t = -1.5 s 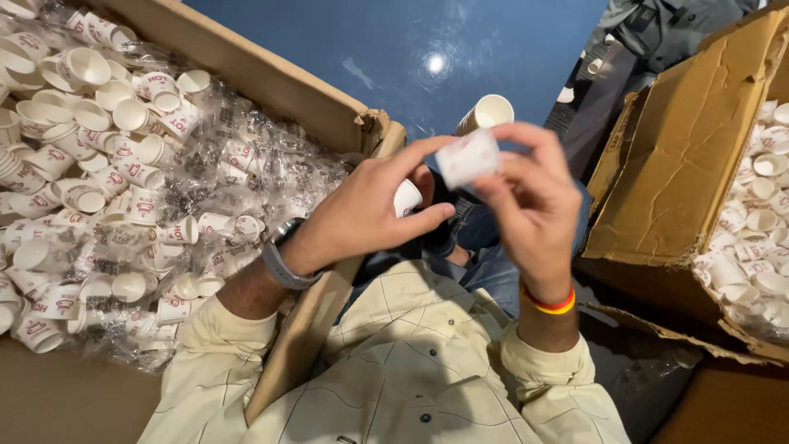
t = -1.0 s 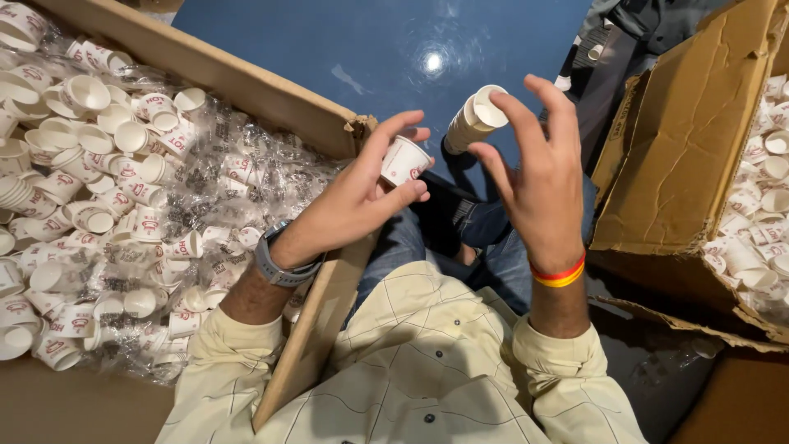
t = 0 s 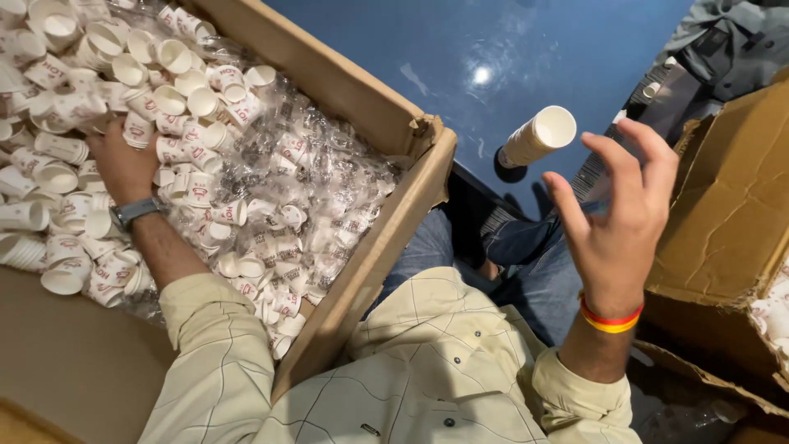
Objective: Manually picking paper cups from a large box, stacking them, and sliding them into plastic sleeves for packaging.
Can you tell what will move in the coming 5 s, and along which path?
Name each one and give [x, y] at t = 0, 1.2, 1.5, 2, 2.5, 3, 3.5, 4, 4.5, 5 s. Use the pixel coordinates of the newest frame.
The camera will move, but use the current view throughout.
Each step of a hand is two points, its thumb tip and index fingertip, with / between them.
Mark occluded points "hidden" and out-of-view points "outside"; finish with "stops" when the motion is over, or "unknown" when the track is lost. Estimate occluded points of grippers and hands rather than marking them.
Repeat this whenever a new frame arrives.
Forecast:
short stack of paper cups: [137, 131] [412, 190] [326, 133] [364, 159] [465, 198] [455, 201] [524, 214] [611, 283] [632, 206] [606, 108]
white printed paper cup: hidden [443, 191] [532, 159] [561, 93] [463, 12] hidden hidden [586, 121] [638, 122] hidden
left hand: [160, 137]/[126, 121] [427, 216]/[420, 166] [350, 164]/[311, 114] [342, 156]/[363, 124] [448, 218]/[458, 166] [421, 106]/[472, 25] unknown
right hand: [542, 175]/[587, 142] [442, 207]/[444, 177] [527, 178]/[552, 144] [598, 138]/[611, 125] [554, 176]/[592, 150] [449, 229]/[451, 187] [540, 241]/[529, 194] [631, 319]/[633, 259] [655, 244]/[634, 200] [621, 204]/[631, 180]

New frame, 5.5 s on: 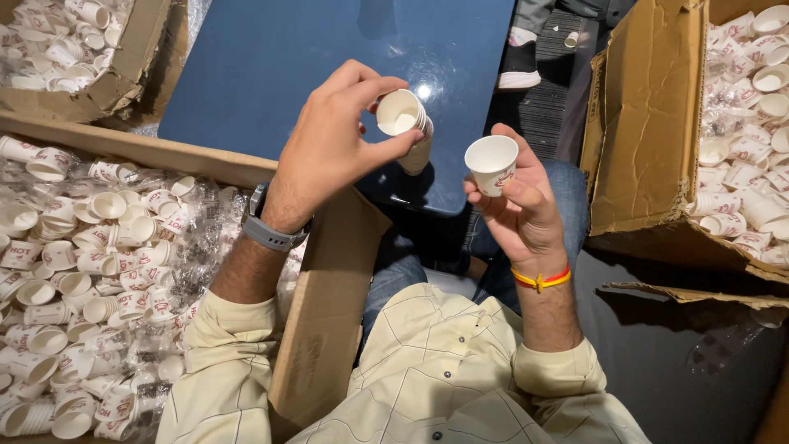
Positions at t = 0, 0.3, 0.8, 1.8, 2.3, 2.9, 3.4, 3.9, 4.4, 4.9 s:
tall stack of paper cups: [415, 153] [415, 153] [415, 153] [415, 153] [417, 146] [417, 136] [417, 132] [408, 134] [413, 122] [413, 126]
short stack of paper cups: [402, 116] [396, 107] [364, 102] [370, 84] [394, 94] [415, 112] [416, 118] hidden hidden hidden
white printed paper cup: [492, 164] [487, 158] [473, 124] [420, 109] [419, 127] hidden hidden hidden hidden hidden
left hand: [416, 132]/[403, 85] [411, 126]/[400, 77] [381, 121]/[362, 72] [394, 107]/[367, 63] [416, 121]/[389, 56] [434, 145]/[414, 75] [427, 143]/[422, 86] [388, 156]/[375, 71] [170, 234]/[145, 241] [163, 226]/[143, 229]
right hand: [508, 185]/[496, 129] [506, 183]/[493, 134] [484, 131]/[477, 96] [405, 140]/[435, 76] [399, 148]/[431, 85] [399, 155]/[437, 78] [401, 157]/[432, 80] [388, 162]/[399, 121] stops

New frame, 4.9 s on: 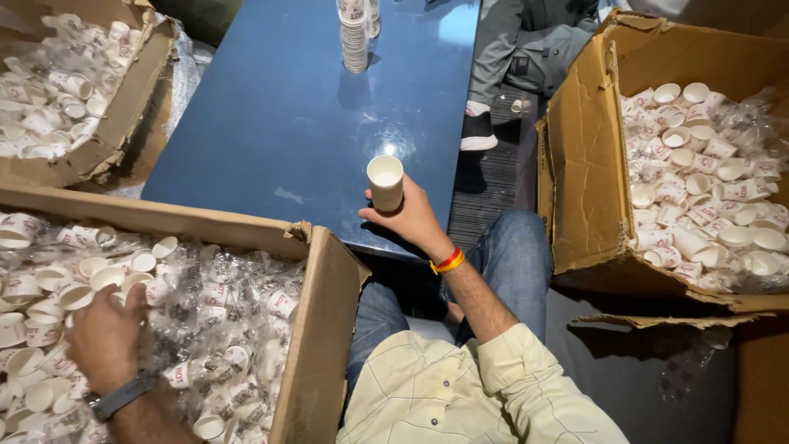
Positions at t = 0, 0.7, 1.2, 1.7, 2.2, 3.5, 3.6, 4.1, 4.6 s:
white printed paper cup: [76, 298] [85, 304] [54, 313] [125, 306] [64, 313] [385, 171] [386, 174] hidden hidden
left hand: [136, 286]/[112, 291] [118, 306]/[66, 312] [114, 320]/[74, 313] [157, 332]/[145, 323] [101, 307]/[64, 298] [384, 225]/[398, 169] [380, 246]/[376, 181] [300, 282]/[275, 235] [213, 292]/[214, 277]
right hand: [360, 214]/[374, 182] [358, 211]/[371, 179] [354, 210]/[367, 180] [359, 213]/[370, 182] [368, 226]/[386, 162] [371, 213]/[375, 182] [367, 214]/[374, 182] [422, 257]/[436, 198] [424, 341]/[441, 275]

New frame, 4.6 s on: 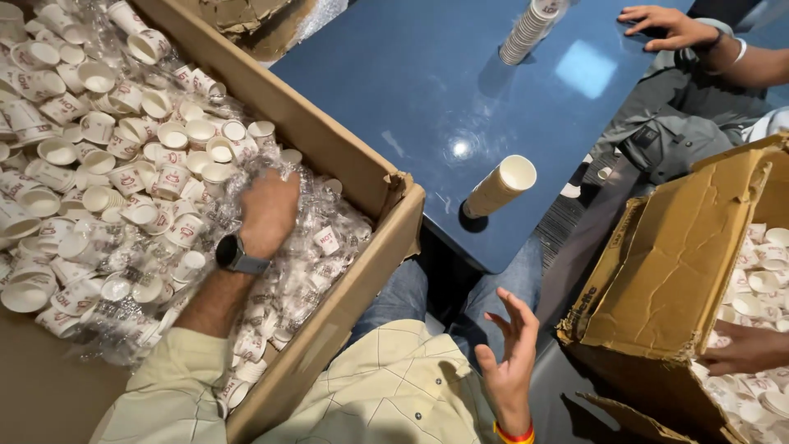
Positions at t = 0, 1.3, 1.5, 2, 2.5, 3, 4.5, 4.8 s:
clear plastic sleeve: [279, 173] [546, 268] [560, 271] [553, 286] [553, 292] [568, 293] [561, 290] [541, 289]
left hand: [283, 201]/[288, 188] [513, 231]/[519, 237] [515, 230]/[521, 249] [516, 245]/[535, 240] [519, 243]/[520, 236] [511, 247]/[509, 249] [514, 267]/[516, 247] [501, 251]/[494, 242]
right hand: [478, 346]/[512, 294] [585, 321]/[628, 303] [609, 336]/[639, 312] [597, 334]/[652, 310] [595, 345]/[657, 315] [612, 342]/[681, 317] [595, 330]/[655, 298] [590, 329]/[639, 291]

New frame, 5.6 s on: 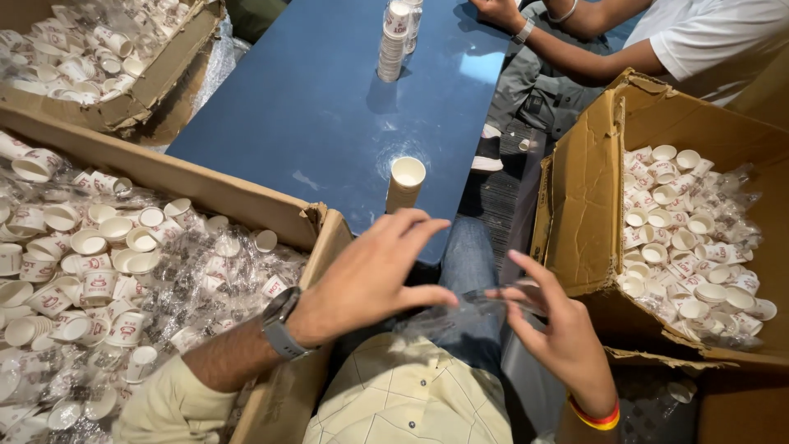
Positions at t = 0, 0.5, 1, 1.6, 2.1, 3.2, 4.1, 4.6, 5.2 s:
tall stack of paper cups: [404, 186] [404, 186] [404, 186] [406, 194] [556, 156] [562, 178] [508, 182] [474, 210] [456, 215]
clear plastic sleeve: [454, 313] [467, 285] [465, 263] [445, 219] [456, 205] [459, 226] [449, 237] [448, 245] [443, 247]
left hand: [442, 281]/[432, 218] [466, 312]/[481, 282] [476, 292]/[481, 261] [464, 231]/[474, 201] [466, 220]/[458, 217] [473, 248]/[469, 197] [478, 245]/[469, 212] [479, 254]/[470, 208] [474, 248]/[468, 201]
right hand: [510, 304]/[518, 251] [491, 302]/[494, 273] [495, 242]/[497, 204] [467, 217]/[438, 191] [506, 177]/[535, 147] [499, 200]/[553, 162] [460, 222]/[490, 160] [454, 211]/[489, 166] [485, 217]/[474, 200]

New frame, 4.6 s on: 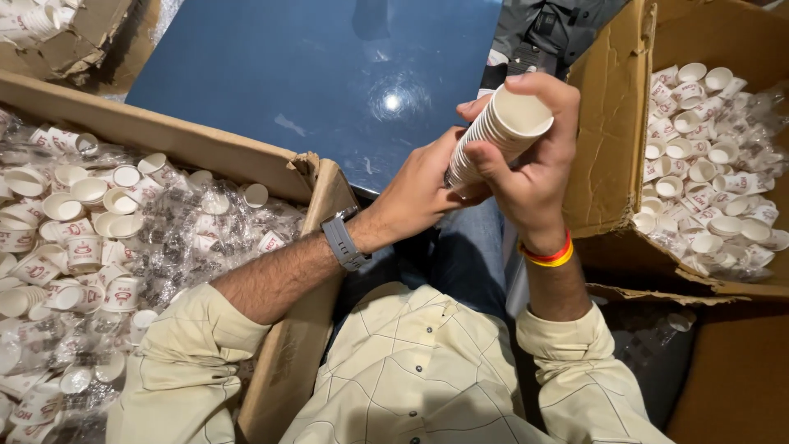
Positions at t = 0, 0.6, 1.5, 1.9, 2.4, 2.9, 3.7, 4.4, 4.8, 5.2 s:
tall stack of paper cups: [491, 142] [474, 149] [470, 162] [459, 166] [445, 195] [445, 187] outside outside stops
clear plastic sleeve: [459, 185] [458, 186] [474, 148] [461, 154] [446, 195] [445, 187] outside outside stops
white printed paper cup: hidden hidden hidden hidden hidden hidden hidden [117, 203] [83, 240] [293, 262]
left hand: [494, 194]/[484, 140] [489, 188]/[482, 131] [438, 134]/[454, 84] [486, 157]/[484, 115] [474, 152]/[483, 130] [444, 115]/[461, 98] [173, 207]/[150, 183] [176, 245]/[145, 239] [133, 238]/[63, 241] [313, 271]/[289, 210]
right hand: [469, 143]/[513, 84] [507, 149]/[491, 130] [488, 140]/[493, 126] [506, 121]/[509, 111] [477, 138]/[478, 114] [474, 151]/[493, 102] [406, 17]/outside [394, 16]/outside [396, 128]/[405, 91] [379, 256]/[375, 225]

